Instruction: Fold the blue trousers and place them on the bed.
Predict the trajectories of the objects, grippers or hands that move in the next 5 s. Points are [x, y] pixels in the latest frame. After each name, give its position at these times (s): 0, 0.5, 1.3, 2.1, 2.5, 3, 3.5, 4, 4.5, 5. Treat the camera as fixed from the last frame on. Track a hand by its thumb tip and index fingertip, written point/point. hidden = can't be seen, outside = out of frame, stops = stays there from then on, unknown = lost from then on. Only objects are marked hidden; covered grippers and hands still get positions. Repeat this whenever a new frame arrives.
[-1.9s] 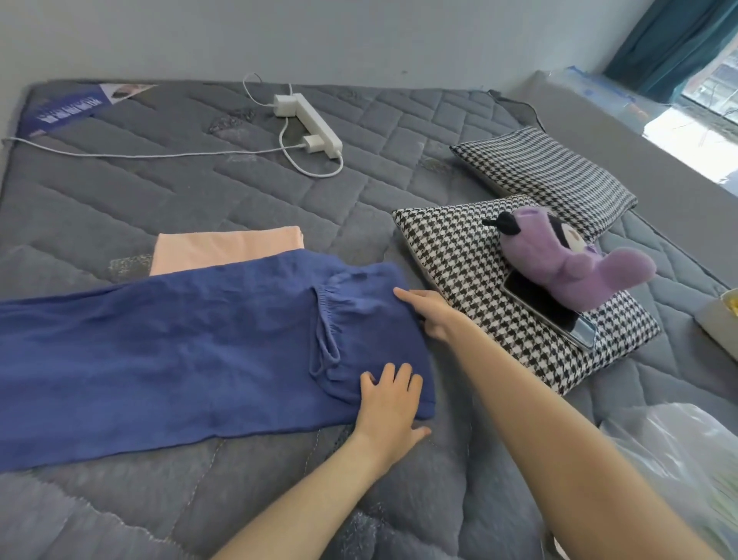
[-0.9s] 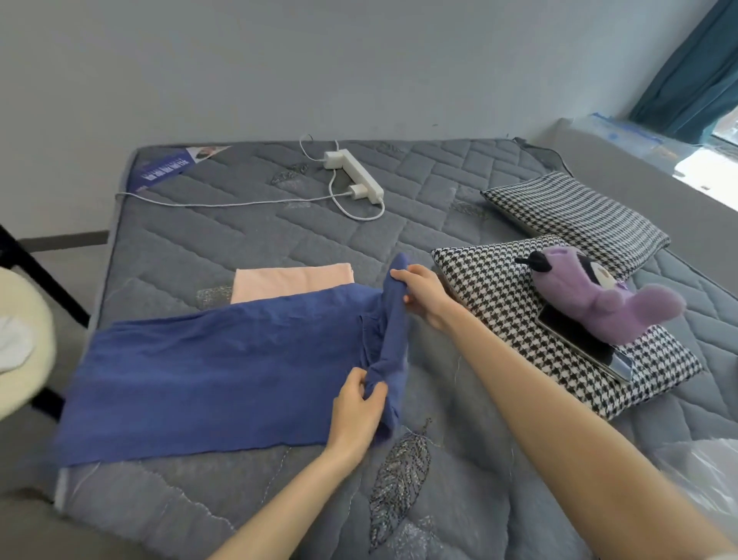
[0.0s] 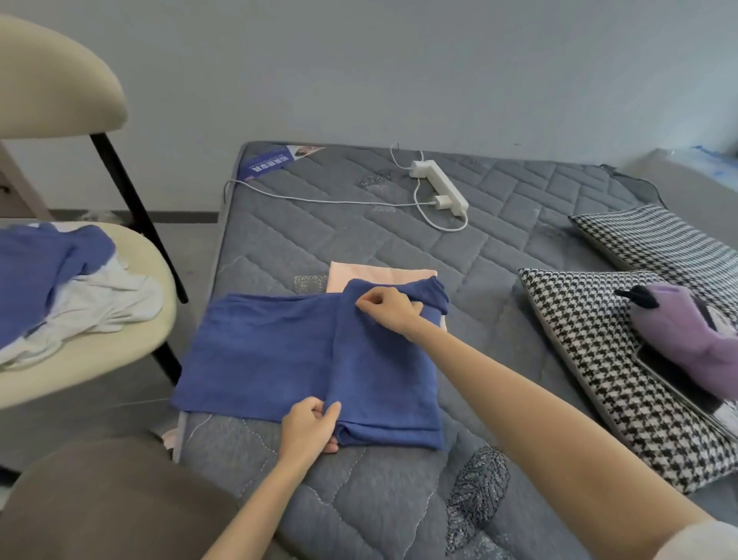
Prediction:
plain blue trousers: [321, 360] [323, 359] [327, 358] [327, 355] [327, 356] [279, 347] [250, 366] [250, 364] [255, 362] [280, 365]
left hand: [336, 403]/[329, 420] [422, 402]/[404, 378] [454, 418]/[411, 397] [425, 411]/[411, 415] [402, 406]/[386, 411] [267, 391]/[253, 388] [182, 407]/[195, 399] [226, 338]/[201, 336] [215, 343]/[206, 350] [253, 372]/[254, 374]
right hand: [366, 302]/[362, 314] [438, 301]/[440, 295] [444, 292]/[436, 292] [431, 280]/[423, 287] [438, 273]/[428, 279] [302, 245]/[308, 253] [230, 274]/[229, 282] [288, 319]/[284, 314] [286, 357]/[304, 349] [317, 333]/[323, 335]

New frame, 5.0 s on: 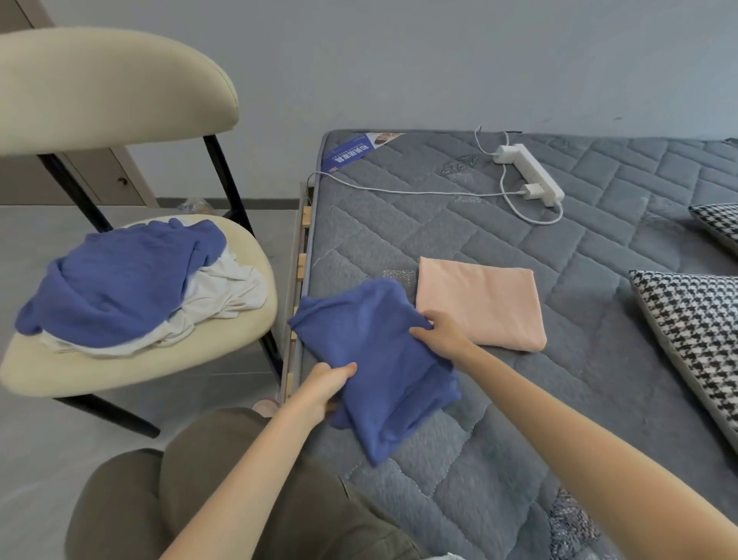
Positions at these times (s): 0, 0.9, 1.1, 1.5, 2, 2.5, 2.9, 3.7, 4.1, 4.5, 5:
plain blue trousers: [378, 360] [420, 368] [420, 368] [407, 367] [409, 371] [404, 368] [415, 363] [480, 297] [474, 299] stops
left hand: [356, 366]/[354, 366] [364, 356]/[327, 337] [346, 356]/[316, 344] [321, 320]/[316, 331] [390, 327]/[363, 306] [392, 325]/[357, 322] [397, 320]/[389, 331] [433, 262]/[425, 280] [457, 260]/[450, 246] [463, 289]/[455, 261] [458, 293]/[450, 266]
right hand: [413, 331]/[417, 333] [455, 389]/[474, 402] [453, 412]/[463, 425] [436, 423]/[447, 451] [457, 378]/[459, 388] [443, 372]/[454, 384] [469, 347]/[476, 337] [521, 277]/[531, 274] [523, 269]/[540, 246] [492, 289]/[498, 266] [495, 291]/[500, 270]

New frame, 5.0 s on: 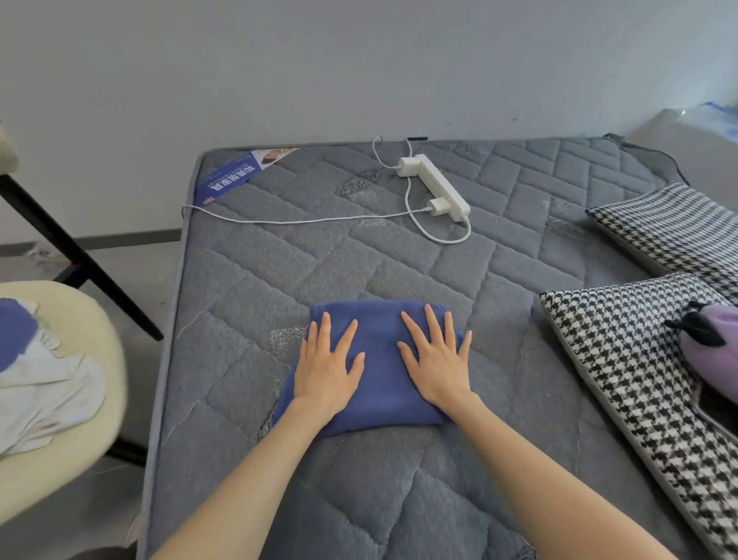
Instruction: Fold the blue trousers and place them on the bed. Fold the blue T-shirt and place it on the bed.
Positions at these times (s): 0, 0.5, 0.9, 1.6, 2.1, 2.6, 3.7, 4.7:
blue T-shirt with floral embroidery: [14, 329] [14, 329] [14, 329] [14, 329] [14, 329] outside hidden hidden
left hand: [361, 351]/[350, 317] [288, 319]/[289, 282] [92, 387]/[89, 339] outside outside outside unknown
right hand: [403, 341]/[407, 312] [366, 309]/[356, 277] [220, 346]/[204, 317] outside outside outside unknown

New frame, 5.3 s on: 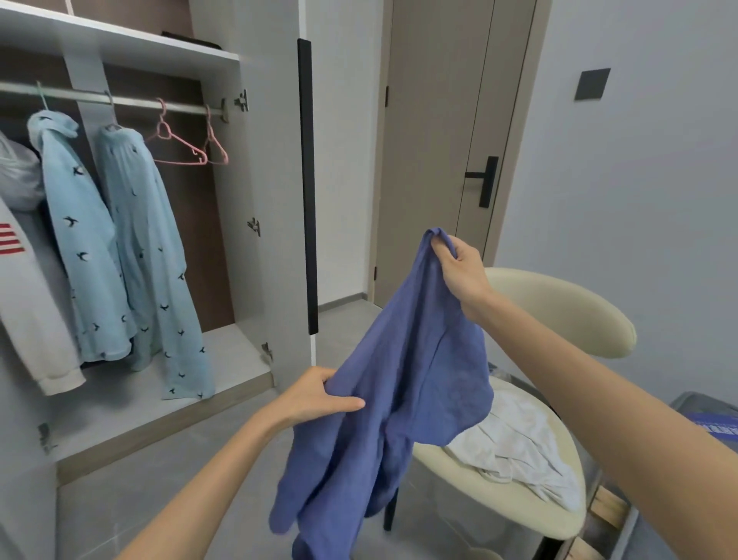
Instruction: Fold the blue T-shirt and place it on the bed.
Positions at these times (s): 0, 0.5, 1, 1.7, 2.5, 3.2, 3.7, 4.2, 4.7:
blue T-shirt with floral embroidery: [386, 398] [371, 408] [360, 452] [334, 410] [513, 329] outside outside outside outside
left hand: [365, 403]/[347, 402] [281, 361]/[291, 364] [261, 337]/[263, 349] [266, 289]/[270, 301] [523, 293]/[522, 311] outside outside outside outside
right hand: [435, 235]/[448, 260] [416, 280]/[431, 294] [454, 354]/[470, 353] [406, 312]/[392, 306] [661, 273]/[634, 272] outside outside outside outside

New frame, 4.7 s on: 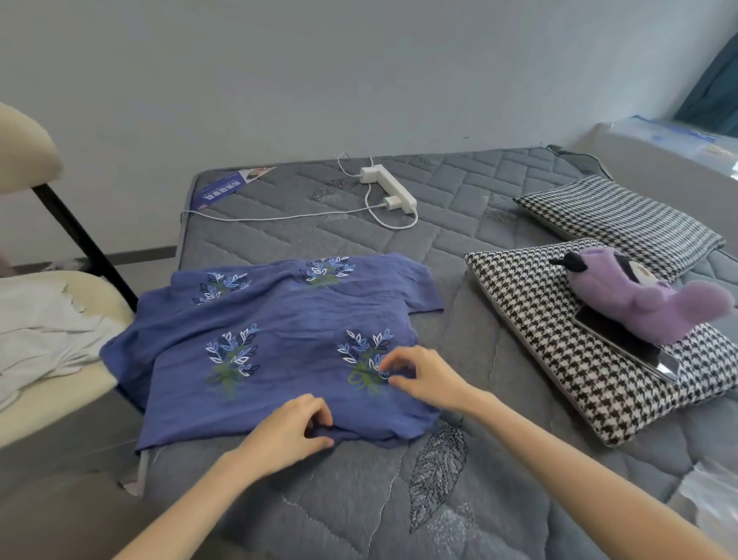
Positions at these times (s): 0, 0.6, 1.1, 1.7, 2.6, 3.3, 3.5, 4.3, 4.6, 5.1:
blue T-shirt with floral embroidery: [288, 344] [283, 351] [278, 372] [275, 374] [277, 383] [280, 355] [280, 348] stops
left hand: [333, 440]/[331, 424] [318, 438]/[320, 435] [318, 484]/[298, 453] [296, 470]/[301, 464] [253, 508]/[301, 475] [292, 407]/[293, 420] [298, 380]/[286, 405] [303, 434]/[320, 401] [294, 443]/[316, 400] [312, 405]/[336, 378]
right hand: [395, 381]/[383, 373] [395, 421]/[388, 418] [406, 478]/[388, 451] [392, 481]/[390, 480] [418, 515]/[365, 485] [393, 399]/[405, 420] [393, 372]/[406, 394] [373, 354]/[376, 353] [394, 345]/[416, 345] [392, 371]/[417, 392]

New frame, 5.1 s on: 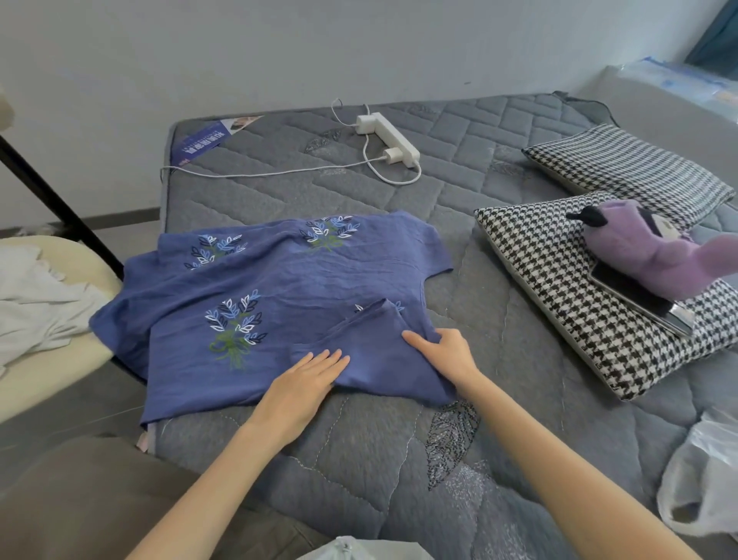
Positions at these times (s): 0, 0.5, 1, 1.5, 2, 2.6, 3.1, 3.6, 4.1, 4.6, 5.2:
blue T-shirt with floral embroidery: [286, 309] [317, 340] [319, 338] [328, 334] [326, 315] [330, 306] [333, 291] [330, 297] [337, 290] [333, 299] [332, 300]
left hand: [324, 371]/[347, 344] [403, 408]/[424, 381] [405, 415]/[411, 393] [358, 274]/[366, 252] [349, 253]/[357, 232] [354, 256]/[359, 234] [355, 237]/[358, 228] [351, 233]/[356, 231] [381, 210]/[366, 233] [380, 240]/[377, 244] [366, 218]/[361, 239]
right hand: [405, 334]/[432, 355] [475, 369]/[518, 384] [464, 378]/[489, 347] [443, 270]/[461, 264] [466, 230]/[464, 235] [409, 221]/[424, 234] [435, 245]/[434, 237] [391, 262]/[392, 242] [417, 273]/[418, 273] [429, 254]/[431, 259] [437, 251]/[440, 262]

